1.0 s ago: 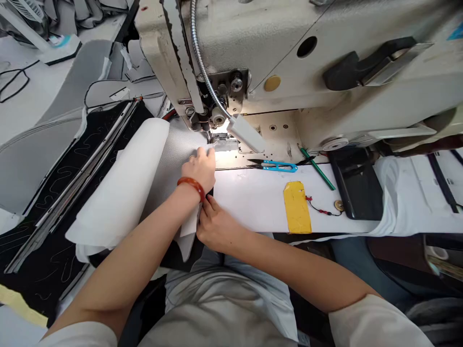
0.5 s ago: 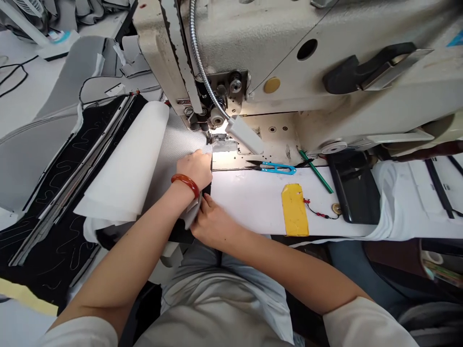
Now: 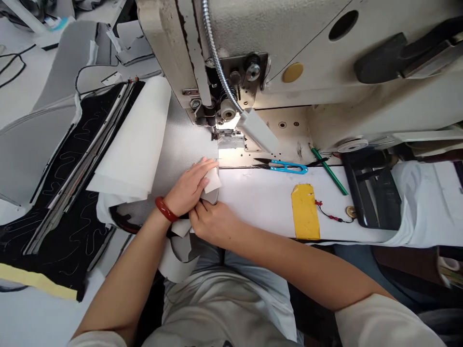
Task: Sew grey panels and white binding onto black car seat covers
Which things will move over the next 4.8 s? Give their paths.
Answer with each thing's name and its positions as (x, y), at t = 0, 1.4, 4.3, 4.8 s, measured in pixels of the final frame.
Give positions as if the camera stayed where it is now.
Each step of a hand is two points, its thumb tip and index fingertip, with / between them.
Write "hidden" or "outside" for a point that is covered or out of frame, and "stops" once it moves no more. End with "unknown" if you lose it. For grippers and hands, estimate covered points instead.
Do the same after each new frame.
black and grey car seat cover: (109, 159) (112, 134) outside outside
left hand: (207, 180)/(218, 167) (198, 150)/(210, 154) unknown
right hand: (198, 213)/(197, 217) (198, 180)/(194, 176) (58, 309)/(70, 306) (80, 228)/(66, 220)

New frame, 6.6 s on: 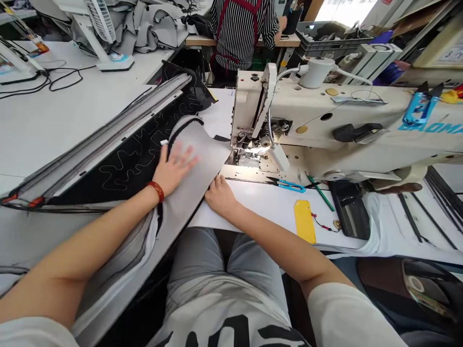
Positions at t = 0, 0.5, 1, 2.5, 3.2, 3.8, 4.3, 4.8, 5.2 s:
black and grey car seat cover: (127, 193) (143, 192) (132, 207) (161, 195) (163, 190) (163, 191) (168, 185) (165, 195) (145, 232)
left hand: (183, 169)/(196, 157) (215, 169)/(225, 153) (218, 184)/(219, 166) (230, 186)/(230, 174) (232, 182)/(234, 170) (234, 182)/(235, 166) (235, 175)/(233, 170) (235, 164)/(234, 158) (145, 141)/(141, 134)
right hand: (207, 191)/(207, 187) (186, 232)/(186, 222) (209, 265)/(207, 262) (225, 217)/(221, 216) (225, 212)/(221, 212) (229, 208)/(225, 211) (229, 203)/(227, 208) (233, 187)/(230, 190) (234, 189)/(230, 189)

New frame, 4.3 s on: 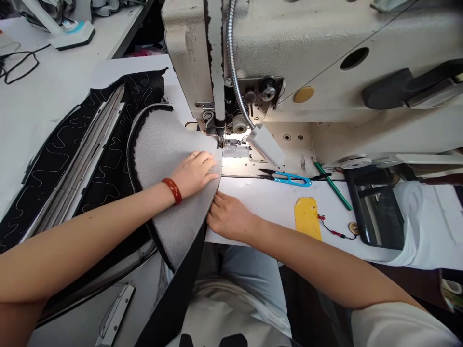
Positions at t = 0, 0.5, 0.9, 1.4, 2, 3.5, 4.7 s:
black and grey car seat cover: (119, 198) (122, 208) (97, 259) (64, 236) (91, 216) (119, 188) (86, 226)
left hand: (216, 171)/(215, 164) (217, 156)/(217, 148) (76, 141)/(75, 131) outside (120, 188)/(139, 167) (215, 164)/(220, 161) (178, 222)/(193, 201)
right hand: (207, 209)/(208, 213) (213, 187)/(211, 189) (215, 190)/(211, 189) (196, 242)/(185, 240) (178, 260)/(169, 245) (194, 219)/(194, 214) (165, 293)/(168, 289)

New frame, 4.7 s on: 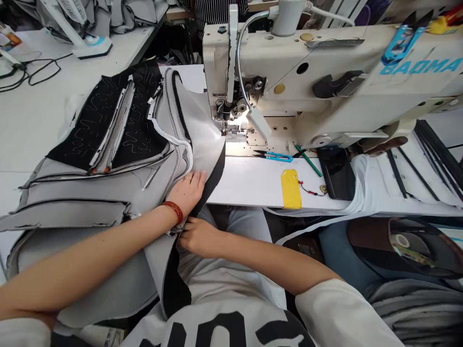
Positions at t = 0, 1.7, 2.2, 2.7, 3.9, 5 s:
black and grey car seat cover: (127, 183) (140, 154) (131, 150) (133, 155) (145, 152) (160, 144)
left hand: (193, 187)/(202, 175) (219, 142)/(223, 142) (196, 167)/(206, 168) (199, 181)/(215, 172) (204, 161)/(217, 158) (212, 155)/(212, 161)
right hand: (183, 242)/(184, 242) (203, 182)/(199, 178) (197, 186)/(192, 173) (171, 199)/(166, 193) (200, 195)/(195, 191) (217, 170)/(211, 171)

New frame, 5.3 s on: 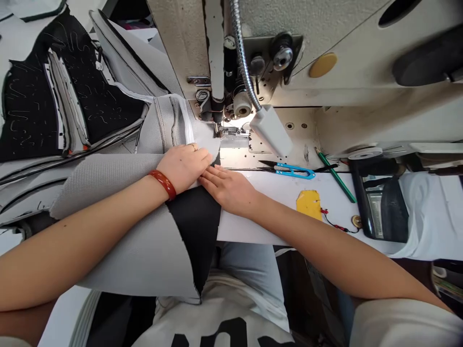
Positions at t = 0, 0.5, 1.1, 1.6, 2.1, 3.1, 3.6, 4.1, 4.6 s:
black and grey car seat cover: (116, 159) (120, 155) (121, 143) (118, 141) (99, 144) (100, 142) (102, 140) stops
left hand: (202, 161)/(206, 164) (200, 157)/(209, 156) (207, 158)/(209, 153) (213, 148)/(215, 146) (203, 157)/(208, 161) (203, 157)/(213, 146) (209, 160)/(216, 142) (210, 161)/(215, 145) (212, 156)/(217, 148)
right hand: (207, 184)/(199, 179) (210, 169)/(202, 167) (201, 191)/(196, 189) (212, 193)/(197, 179) (197, 220)/(182, 204) (193, 218)/(185, 201) (195, 216)/(186, 200) (197, 214)/(190, 203) (198, 209)/(192, 196)

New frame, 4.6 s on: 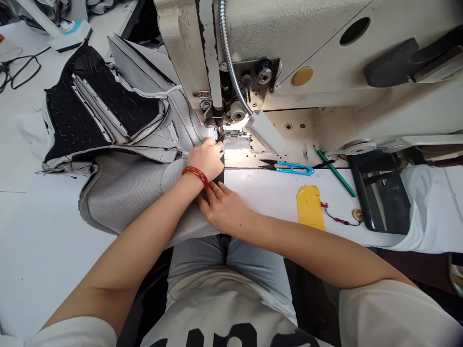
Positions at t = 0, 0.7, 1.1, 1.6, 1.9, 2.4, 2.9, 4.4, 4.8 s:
black and grey car seat cover: (127, 145) (126, 139) (128, 128) (135, 127) (133, 118) (125, 101) (89, 87) hidden (79, 166)
left hand: (216, 157)/(221, 150) (217, 157)/(221, 153) (220, 151)/(223, 148) (210, 171)/(218, 167) (215, 168)/(219, 169) (214, 152)/(219, 159) unknown
right hand: (204, 204)/(199, 194) (212, 187)/(208, 188) (212, 178)/(208, 177) (201, 215)/(195, 206) (204, 203)/(199, 200) (209, 176)/(205, 183) (182, 135)/(168, 128) unknown

